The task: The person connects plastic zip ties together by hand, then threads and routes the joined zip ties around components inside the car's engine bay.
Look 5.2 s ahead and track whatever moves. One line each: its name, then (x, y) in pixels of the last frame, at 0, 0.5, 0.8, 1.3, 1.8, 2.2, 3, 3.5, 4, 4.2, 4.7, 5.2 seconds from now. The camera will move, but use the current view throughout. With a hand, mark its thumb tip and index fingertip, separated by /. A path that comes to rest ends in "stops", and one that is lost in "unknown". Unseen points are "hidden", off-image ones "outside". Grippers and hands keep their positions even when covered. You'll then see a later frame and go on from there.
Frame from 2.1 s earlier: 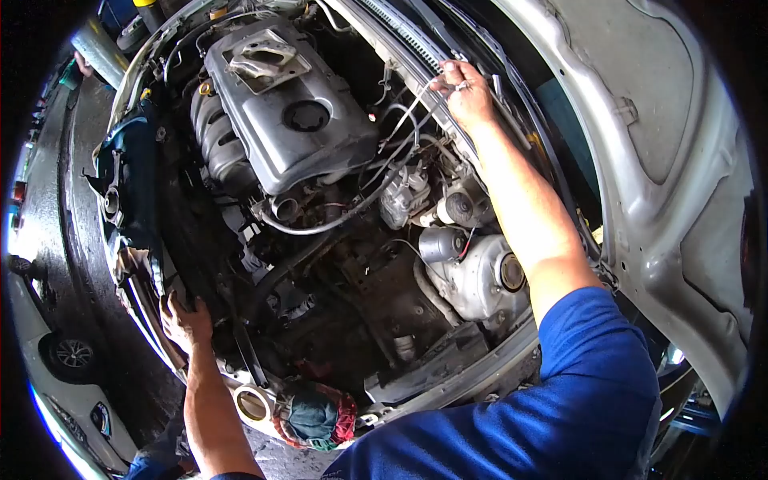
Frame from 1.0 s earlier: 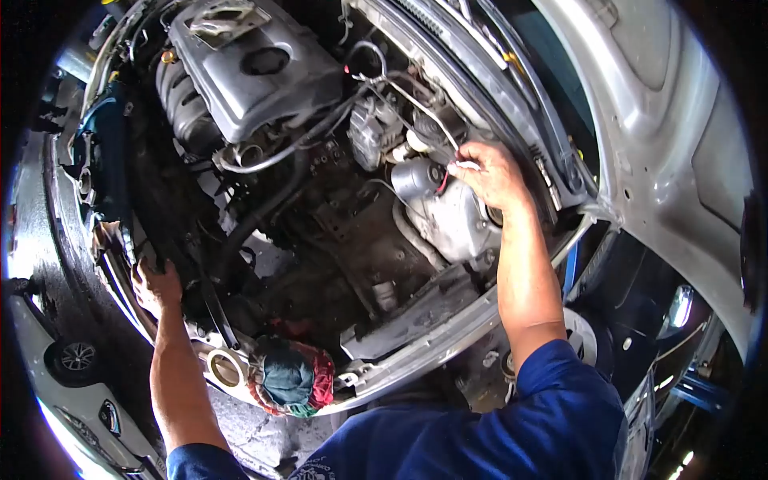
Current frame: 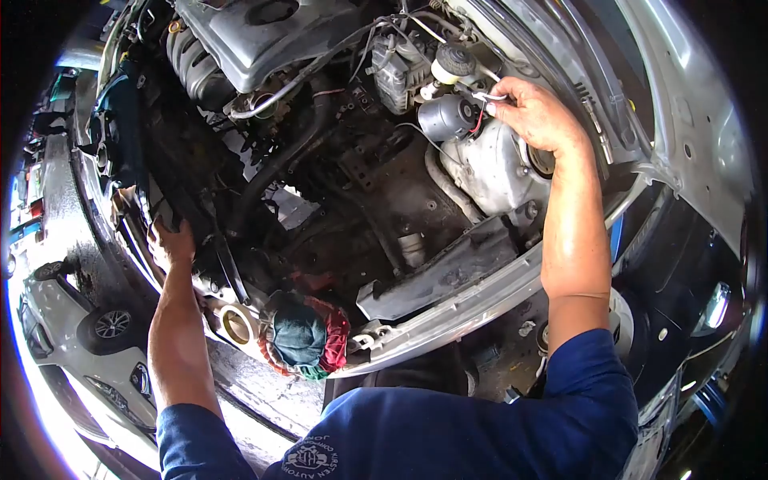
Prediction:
right hand: (492, 106)/(497, 97) (487, 110)/(493, 104) (489, 111)/(495, 103) (492, 108)/(496, 103) (496, 114)/(498, 109) (497, 116)/(503, 110) (494, 114)/(508, 113) (492, 104)/(498, 106) stops

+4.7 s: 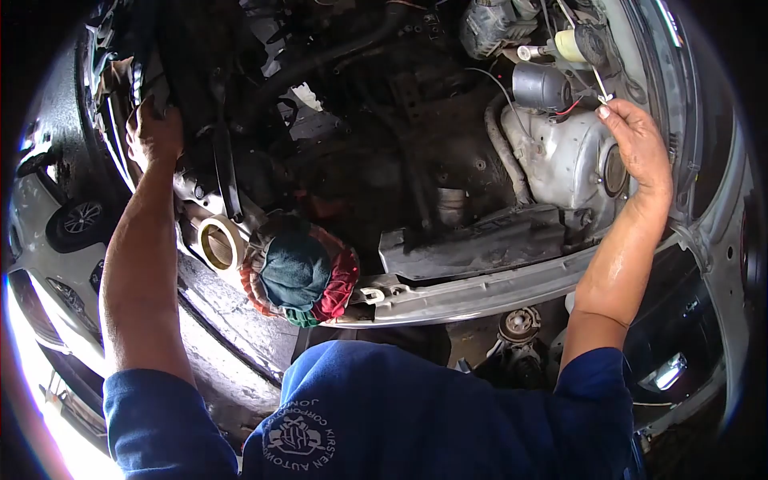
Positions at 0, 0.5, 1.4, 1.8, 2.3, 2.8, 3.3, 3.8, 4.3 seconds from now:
joined white plastic zip ties: (584, 44) (584, 45) (584, 44) (584, 44) (584, 45) (575, 26) (582, 35) (601, 23) (609, 20)
right hand: (601, 108)/(600, 111) (601, 108)/(601, 111) (601, 107)/(600, 111) (601, 108)/(601, 112) (601, 109)/(601, 112) (607, 107)/(618, 103) (602, 107)/(613, 118) (630, 95)/(636, 113) (647, 98)/(657, 124)

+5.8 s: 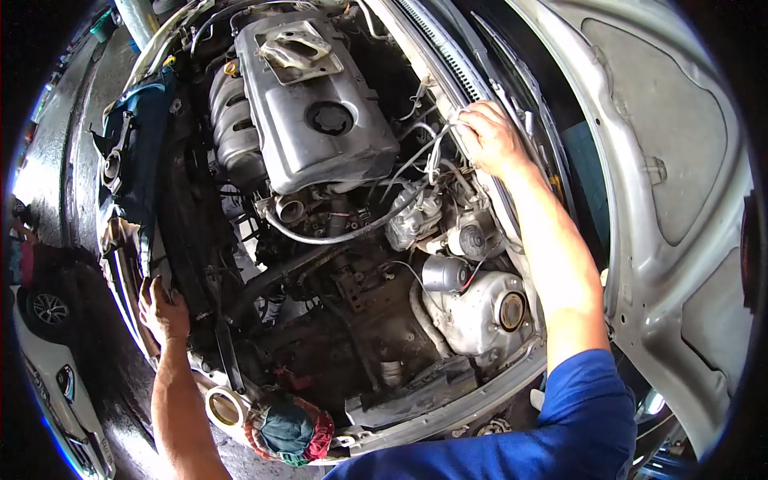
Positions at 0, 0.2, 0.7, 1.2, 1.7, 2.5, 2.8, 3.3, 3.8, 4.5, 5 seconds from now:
joined white plastic zip ties: (436, 146) (434, 141) (441, 140) (441, 141) (438, 149) (439, 139) (434, 127) (433, 138) (424, 144) stops
right hand: (460, 122)/(462, 117) (456, 121)/(457, 116) (458, 116)/(469, 118) (461, 116)/(474, 122) stops

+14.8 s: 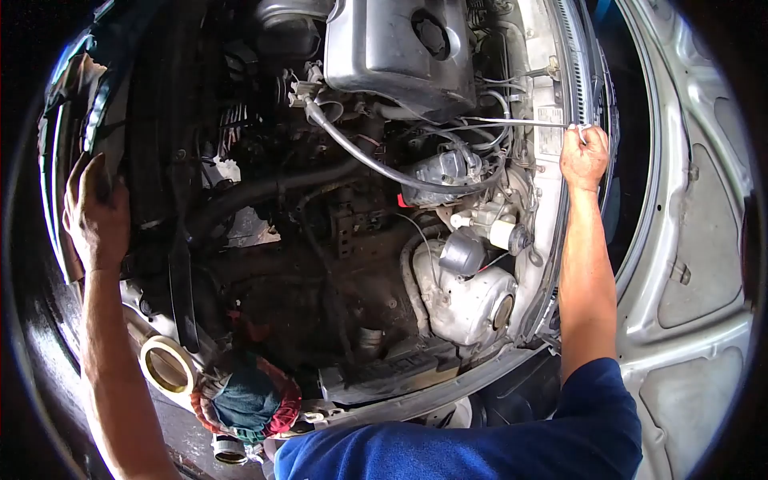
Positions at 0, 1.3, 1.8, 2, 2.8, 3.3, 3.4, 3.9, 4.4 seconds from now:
joined white plastic zip ties: (518, 122) (515, 122) (520, 122) (520, 121) (494, 138) (521, 160) (527, 159) (531, 164) (542, 164)
left hand: (110, 177)/(98, 149) (110, 173)/(96, 150) (108, 174)/(97, 149) (108, 175)/(97, 151) (109, 173)/(95, 147) (111, 175)/(96, 150) (111, 174)/(96, 149) (144, 190)/(119, 165) (531, 195)/(523, 175)
right hand: (574, 125)/(580, 138) (570, 122)/(578, 134) (571, 122)/(580, 133) (567, 124)/(578, 132) (557, 153)/(568, 147) (578, 174)/(581, 171) (580, 175)/(584, 171) (579, 167)/(584, 165) (581, 165)/(588, 164)

